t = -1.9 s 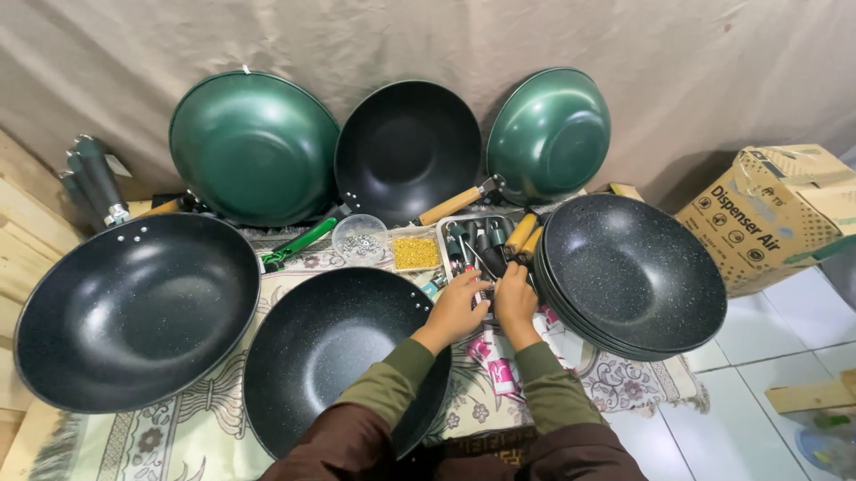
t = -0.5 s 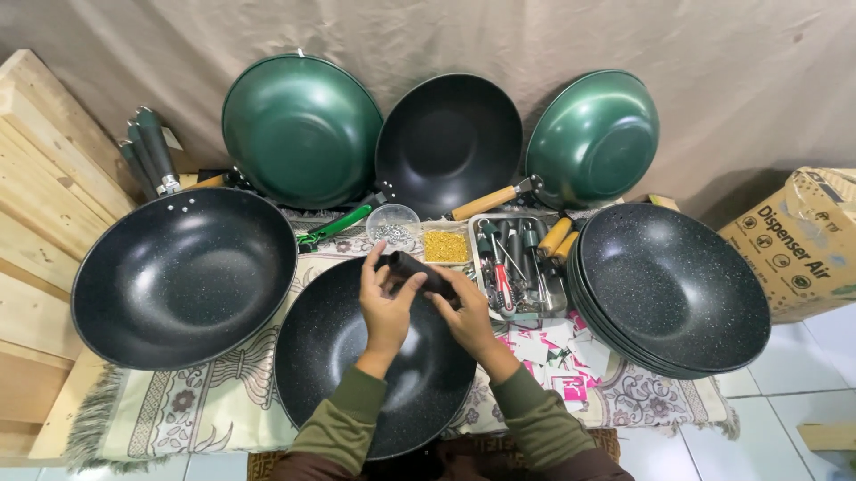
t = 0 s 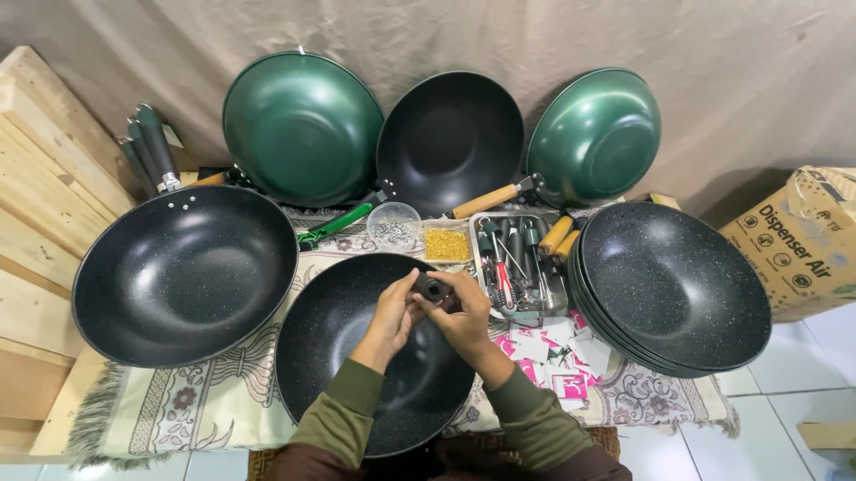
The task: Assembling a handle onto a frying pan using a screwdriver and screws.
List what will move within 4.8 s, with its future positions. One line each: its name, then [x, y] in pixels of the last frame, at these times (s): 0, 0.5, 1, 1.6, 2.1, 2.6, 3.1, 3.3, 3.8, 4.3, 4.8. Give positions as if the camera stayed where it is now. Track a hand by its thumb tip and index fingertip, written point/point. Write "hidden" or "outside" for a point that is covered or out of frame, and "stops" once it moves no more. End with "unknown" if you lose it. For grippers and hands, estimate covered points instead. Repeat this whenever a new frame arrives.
black speckled wok pan: [376, 355] [376, 355] [377, 355] [361, 378] stops
black tubular handle grip: [429, 287] [422, 290] [478, 268] [497, 264] [479, 260] [478, 257] [471, 258] [466, 258] [457, 254] stops
left hand: [415, 269]/[418, 278] [409, 264]/[405, 260] [435, 282]/[444, 257] [433, 309]/[417, 284] [448, 295]/[440, 284] [447, 293]/[441, 283] [447, 293]/[440, 281] [448, 294]/[440, 282] [449, 283]/[431, 268] [442, 277]/[429, 272] [507, 279]/[502, 265]
right hand: [415, 294]/[430, 271] [431, 282]/[427, 272] [471, 271]/[501, 234] [495, 251]/[532, 242] [482, 244]/[512, 238] [481, 245]/[517, 233] [470, 247]/[504, 234] [463, 251]/[496, 233] [443, 260]/[485, 243] [496, 256]/[497, 253] [516, 263]/[516, 264]

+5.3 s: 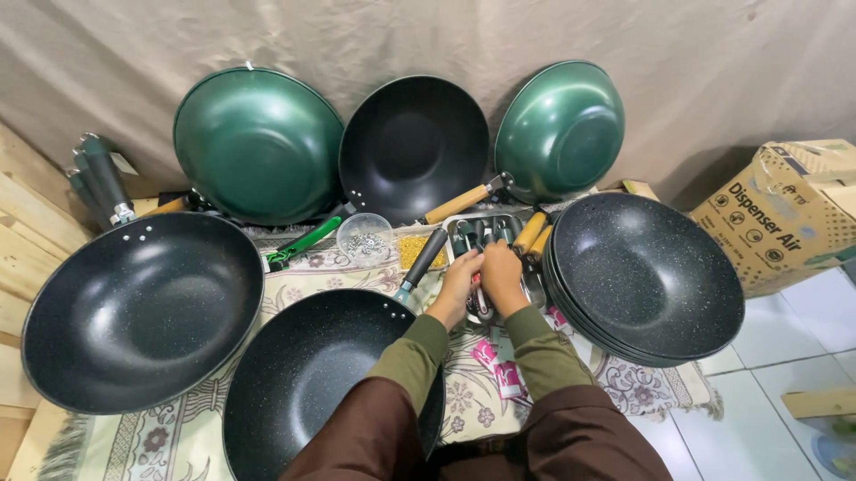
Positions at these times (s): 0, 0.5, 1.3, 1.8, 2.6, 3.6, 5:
black speckled wok pan: [334, 397] [334, 397] [334, 397] [334, 397] [334, 397] [322, 431] [321, 430]
black tubular handle grip: [425, 258] [425, 258] [425, 258] [425, 258] [425, 258] [408, 276] [406, 275]
long eye bolt with green end cap: hidden [465, 224] [450, 270] [447, 271] [463, 267] [499, 220] [432, 241]
left hand: [483, 253]/[475, 250] [477, 247]/[478, 242] [444, 274]/[446, 282] [438, 275]/[435, 278] [435, 269]/[427, 268] [416, 296]/[395, 305] [415, 297]/[393, 310]
right hand: [491, 255]/[491, 257] [474, 261]/[481, 264] [463, 242]/[458, 223] [464, 248]/[460, 233] [471, 252]/[489, 232] [507, 207]/[532, 197] [427, 237]/[440, 213]

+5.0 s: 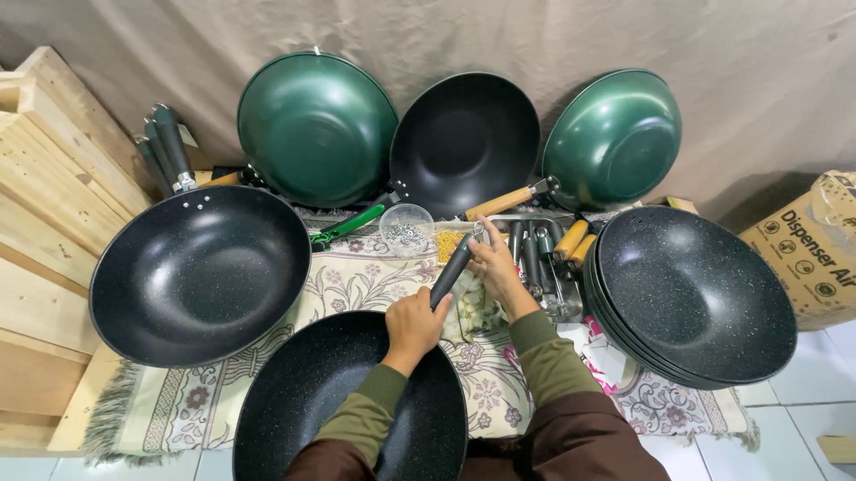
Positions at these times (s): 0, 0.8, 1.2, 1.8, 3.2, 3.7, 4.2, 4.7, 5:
right hand: [467, 238]/[481, 214] [470, 224]/[479, 220] [481, 224]/[474, 221] [496, 223]/[480, 218] stops

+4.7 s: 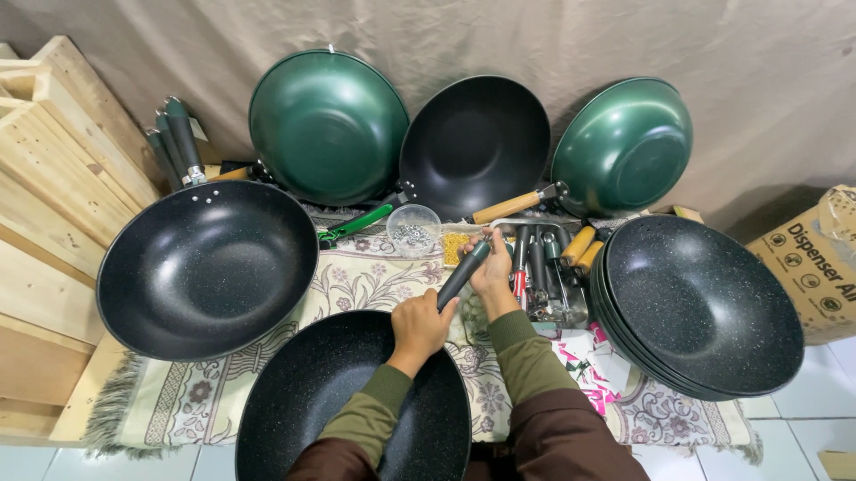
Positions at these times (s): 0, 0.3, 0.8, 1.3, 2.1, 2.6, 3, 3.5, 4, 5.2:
right hand: [502, 228]/[488, 229] [501, 227]/[488, 230] [501, 227]/[488, 231] [500, 227]/[489, 232] [499, 227]/[488, 232] [497, 228]/[488, 234] [495, 228]/[487, 234] [492, 227]/[486, 233] [484, 232]/[486, 226] [496, 229]/[489, 231]

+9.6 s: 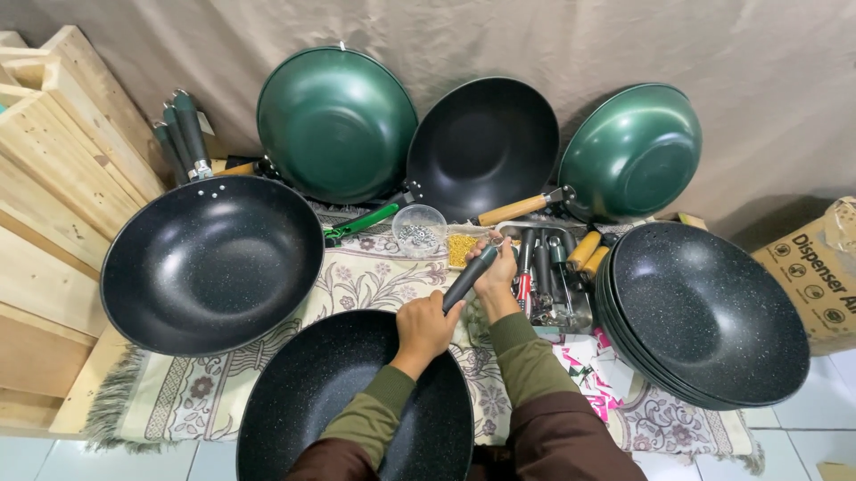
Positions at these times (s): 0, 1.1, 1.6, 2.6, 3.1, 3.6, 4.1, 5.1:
right hand: [512, 236]/[494, 231] [491, 233]/[492, 229] [493, 235]/[491, 229] [498, 233]/[492, 233] [500, 235]/[494, 233] [508, 236]/[494, 233] [503, 233]/[496, 238] [492, 236]/[491, 231]

